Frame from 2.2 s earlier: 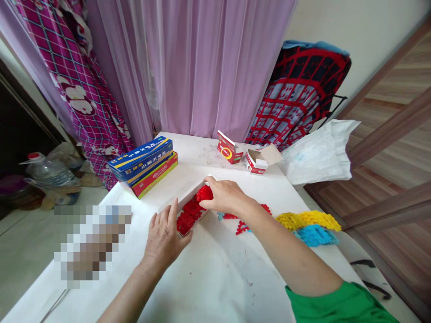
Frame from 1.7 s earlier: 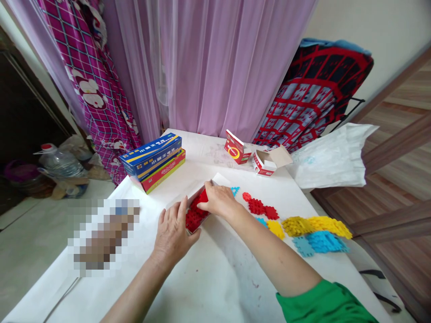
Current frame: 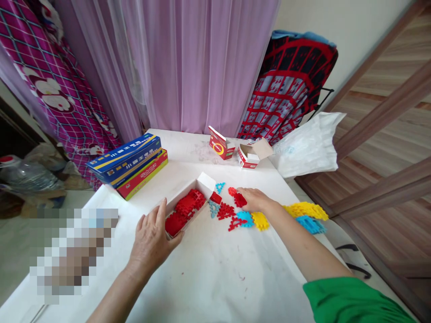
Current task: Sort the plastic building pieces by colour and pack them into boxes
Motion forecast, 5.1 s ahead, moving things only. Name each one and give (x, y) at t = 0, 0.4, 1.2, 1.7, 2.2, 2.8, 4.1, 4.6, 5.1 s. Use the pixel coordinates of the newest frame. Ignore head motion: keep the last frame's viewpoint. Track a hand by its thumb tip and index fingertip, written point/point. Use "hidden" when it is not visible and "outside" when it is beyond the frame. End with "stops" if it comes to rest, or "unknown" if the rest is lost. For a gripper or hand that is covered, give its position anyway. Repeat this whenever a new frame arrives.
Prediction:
small stack of red square pieces: (240, 200) (231, 189) (192, 193) (192, 193) (195, 195) (195, 195) hidden hidden hidden
red square piece: (254, 205) (254, 205) (254, 205) (254, 205) (254, 205) (250, 199) (195, 194) hidden hidden
right hand: (244, 208)/(237, 192) (229, 198)/(230, 184) (195, 198)/(197, 186) (197, 198)/(197, 197) (240, 184)/(239, 184) (249, 201)/(252, 196) (237, 198)/(236, 195) (224, 218)/(226, 209) (229, 213)/(230, 209)

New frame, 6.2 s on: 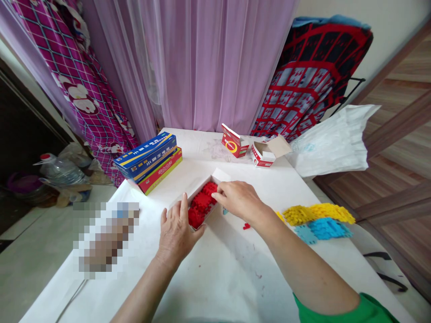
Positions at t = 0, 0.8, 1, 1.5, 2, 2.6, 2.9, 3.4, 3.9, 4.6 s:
red triangle piece: (247, 226) (248, 222) (248, 221) (201, 208) hidden hidden hidden hidden hidden hidden
round red gear piece: (247, 189) (247, 189) (247, 189) (247, 189) (247, 189) (247, 189) (247, 191) (227, 181) (206, 194) (199, 202)
right hand: (215, 194)/(219, 197) (257, 222)/(252, 224) (255, 222)/(252, 225) (204, 210)/(203, 209) (231, 189)/(226, 189) (246, 194)/(246, 185) (247, 194)/(248, 191) (229, 188)/(224, 180) (209, 199)/(206, 193) (237, 202)/(235, 193)

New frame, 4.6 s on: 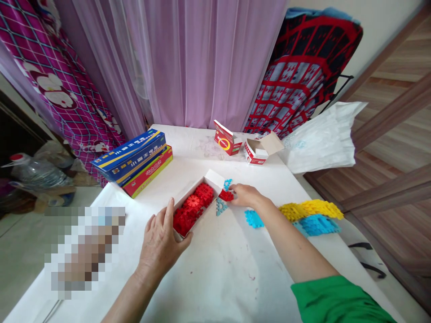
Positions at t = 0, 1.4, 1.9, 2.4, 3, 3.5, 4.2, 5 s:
red cardboard box with white flaps: (193, 208) (188, 208) (189, 212) (190, 212) (186, 214) (186, 217) (187, 213) (192, 213)
long red plastic piece: (226, 196) (222, 194) (226, 194) (232, 174) (185, 203) (181, 210) (185, 206) (185, 206)
left hand: (186, 229)/(172, 198) (179, 232)/(167, 199) (177, 242)/(168, 200) (176, 245)/(167, 199) (170, 235)/(167, 196) (169, 234)/(167, 196) (158, 233)/(139, 203) (166, 219)/(165, 204)
right hand: (230, 202)/(228, 193) (226, 188)/(226, 187) (220, 197)/(222, 195) (232, 182)/(231, 175) (196, 205)/(188, 199) (191, 208)/(186, 203) (232, 176)/(227, 177) (209, 195)/(204, 189)

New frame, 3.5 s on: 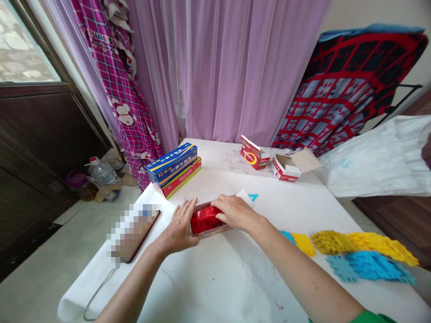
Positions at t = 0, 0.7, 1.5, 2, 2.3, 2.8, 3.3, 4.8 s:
left hand: (196, 234)/(197, 199) (187, 231)/(175, 201) (196, 219)/(195, 206) (192, 215)/(182, 198) (188, 203)/(180, 192) (192, 182)/(190, 180) (187, 180)/(191, 180) (194, 225)/(206, 213)
right hand: (218, 213)/(213, 208) (259, 189)/(254, 189) (234, 204)/(230, 198) (235, 209)/(232, 200) (242, 196)/(240, 192) (226, 182)/(225, 180) (237, 178)/(232, 178) (237, 221)/(225, 207)

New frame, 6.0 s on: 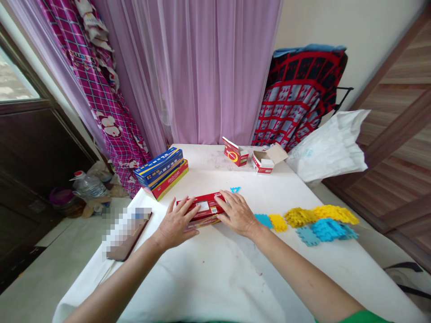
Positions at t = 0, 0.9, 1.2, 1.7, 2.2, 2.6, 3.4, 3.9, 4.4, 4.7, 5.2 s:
red cardboard box with white flaps: (204, 210) (204, 209) (206, 209) (194, 172) stops
empty red cardboard box: (235, 153) (235, 153) (235, 153) (235, 153) (235, 153) (235, 153) (236, 151) (229, 164) (206, 217) (203, 219) (202, 216)
blue triangle piece: (231, 209) (231, 209) (231, 209) (231, 209) (231, 209) (231, 209) (231, 209) (231, 209) (235, 209) (230, 211) (236, 200)
left hand: (196, 227)/(200, 205) (189, 227)/(195, 201) (192, 220)/(198, 200) (193, 179)/(187, 167) (214, 199)/(217, 183) (221, 191)/(224, 180) (239, 151)/(235, 147) (224, 158)/(218, 151) (193, 206)/(185, 203) (183, 213)/(182, 221) (187, 222)/(183, 211)
right hand: (219, 214)/(214, 199) (230, 210)/(227, 198) (234, 211)/(232, 199) (246, 210)/(241, 198) (272, 202)/(266, 196) (318, 171)/(309, 164) (346, 167)/(339, 163) (320, 169)/(311, 165) (240, 208)/(238, 209) (230, 206)/(230, 206) (242, 204)/(236, 200)

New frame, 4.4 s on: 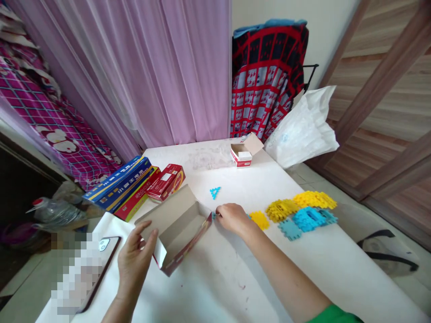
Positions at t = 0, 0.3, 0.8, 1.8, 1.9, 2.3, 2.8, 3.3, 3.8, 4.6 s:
empty red cardboard box: (181, 233) (176, 238) (176, 233) (196, 213) (199, 214) (203, 209) (204, 208) (209, 201) (212, 207) (203, 228)
blue triangle piece: (213, 215) (209, 219) (215, 204) (235, 205) (235, 205) (235, 205) (235, 205) (235, 205) (235, 205) hidden
left hand: (156, 230)/(150, 225) (140, 244)/(147, 249) (148, 253)/(151, 233) (183, 234)/(179, 212) (186, 232)/(183, 210) (191, 230)/(174, 205) (205, 231)/(189, 205) (223, 218)/(211, 197) (214, 212)/(202, 194) (189, 224)/(192, 226)
right hand: (218, 215)/(217, 216) (207, 214)/(209, 213) (221, 209)/(216, 204) (258, 201)/(250, 198) (267, 209)/(258, 205) (259, 225)/(250, 218) (248, 230)/(239, 221) (251, 230)/(243, 221) (241, 220)/(231, 212) (221, 202)/(218, 202)

